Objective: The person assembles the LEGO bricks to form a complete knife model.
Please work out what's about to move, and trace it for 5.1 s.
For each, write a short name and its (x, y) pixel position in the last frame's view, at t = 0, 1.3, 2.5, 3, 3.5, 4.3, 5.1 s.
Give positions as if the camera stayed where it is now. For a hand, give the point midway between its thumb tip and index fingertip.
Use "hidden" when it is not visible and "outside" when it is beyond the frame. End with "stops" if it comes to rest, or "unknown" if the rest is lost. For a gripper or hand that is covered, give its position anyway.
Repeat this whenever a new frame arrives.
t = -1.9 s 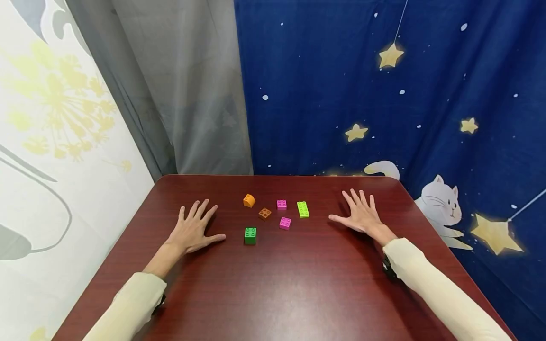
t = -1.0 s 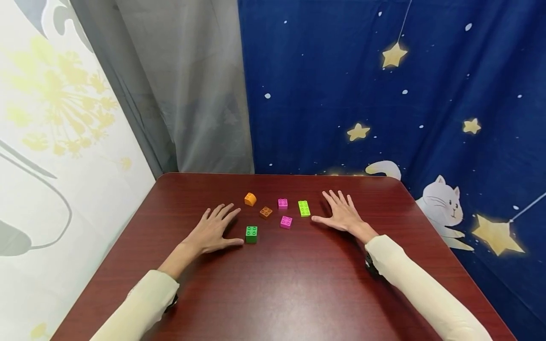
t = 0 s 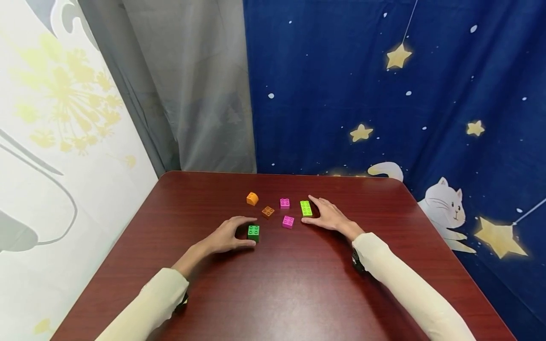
lime green long brick: (306, 208) (308, 209) (302, 211) (286, 215) (273, 222) (259, 230) (258, 231)
right hand: (301, 208) (302, 210) (295, 213) (280, 216) (266, 224) (252, 232) (251, 233)

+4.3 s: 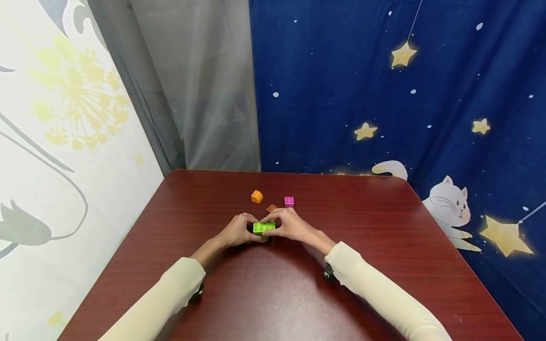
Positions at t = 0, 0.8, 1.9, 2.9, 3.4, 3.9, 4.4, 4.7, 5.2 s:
pink square brick: hidden hidden hidden (292, 217) (288, 215) (283, 214) (272, 219) (266, 222) (264, 223)
right hand: (257, 229) (255, 230) (268, 219) (285, 219) (281, 217) (275, 215) (265, 221) (260, 223) (257, 224)

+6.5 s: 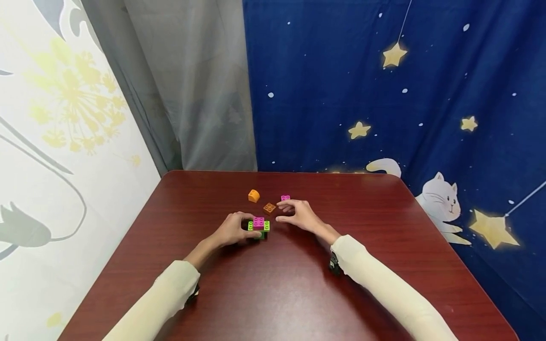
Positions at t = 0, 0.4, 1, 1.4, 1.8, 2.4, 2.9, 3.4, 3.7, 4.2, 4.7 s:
brown square brick: (270, 207) (270, 207) (269, 208) (273, 212) (277, 211) (271, 211) (261, 216) stops
right hand: (271, 213) (268, 209) (263, 210) (266, 213) (271, 211) (266, 212) (255, 217) stops

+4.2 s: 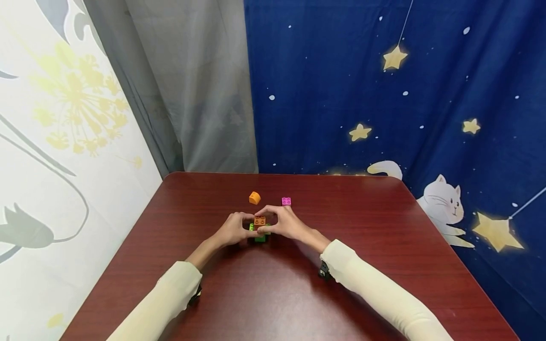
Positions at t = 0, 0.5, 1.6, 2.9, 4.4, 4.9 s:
pink square brick: (287, 201) (287, 201) (287, 201) (287, 210) (275, 210) (264, 214)
right hand: (251, 224) (255, 224) (285, 200) (280, 211) (267, 211) (256, 215)

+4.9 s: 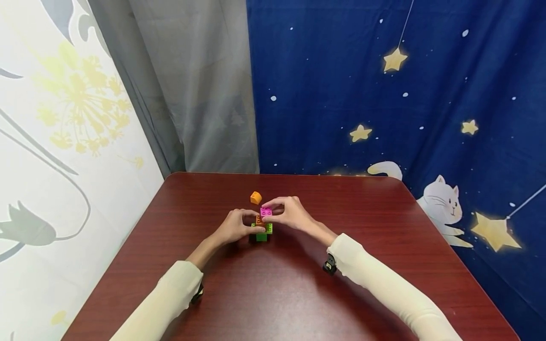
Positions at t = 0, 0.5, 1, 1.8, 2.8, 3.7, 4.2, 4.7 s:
orange curved brick: (256, 198) (256, 198) (256, 198) (256, 198) (256, 198) (256, 198) (258, 198) (272, 206)
right hand: (257, 214) (253, 216) (253, 218) (257, 218) (267, 210) (253, 197) (252, 200) (265, 208)

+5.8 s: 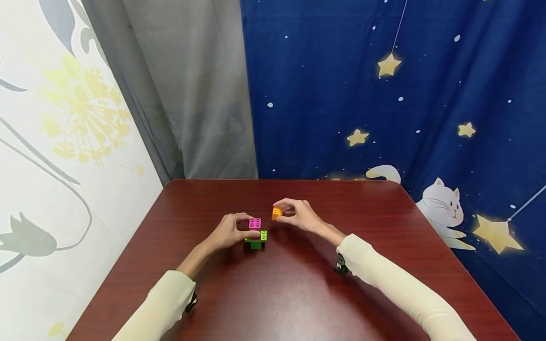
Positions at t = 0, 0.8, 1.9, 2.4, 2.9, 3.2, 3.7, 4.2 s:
dark green square brick: (256, 245) (256, 246) (257, 248) (257, 249) (257, 249) (263, 247) (283, 243) (286, 236)
lime green long brick: (257, 238) (257, 238) (259, 241) (258, 243) (258, 242) (265, 241) (285, 233) (288, 229)
pink square brick: (255, 224) (254, 224) (254, 230) (257, 230) (260, 229) (261, 229) (282, 216) (286, 212)
orange curved brick: (277, 213) (259, 214) (256, 223) (255, 223) (255, 223) (263, 220) (281, 208) (286, 204)
left hand: (253, 229) (253, 229) (254, 233) (253, 233) (254, 233) (257, 232) (274, 226) (278, 221)
right hand: (270, 213) (252, 215) (247, 224) (248, 224) (248, 225) (257, 220) (278, 214) (283, 215)

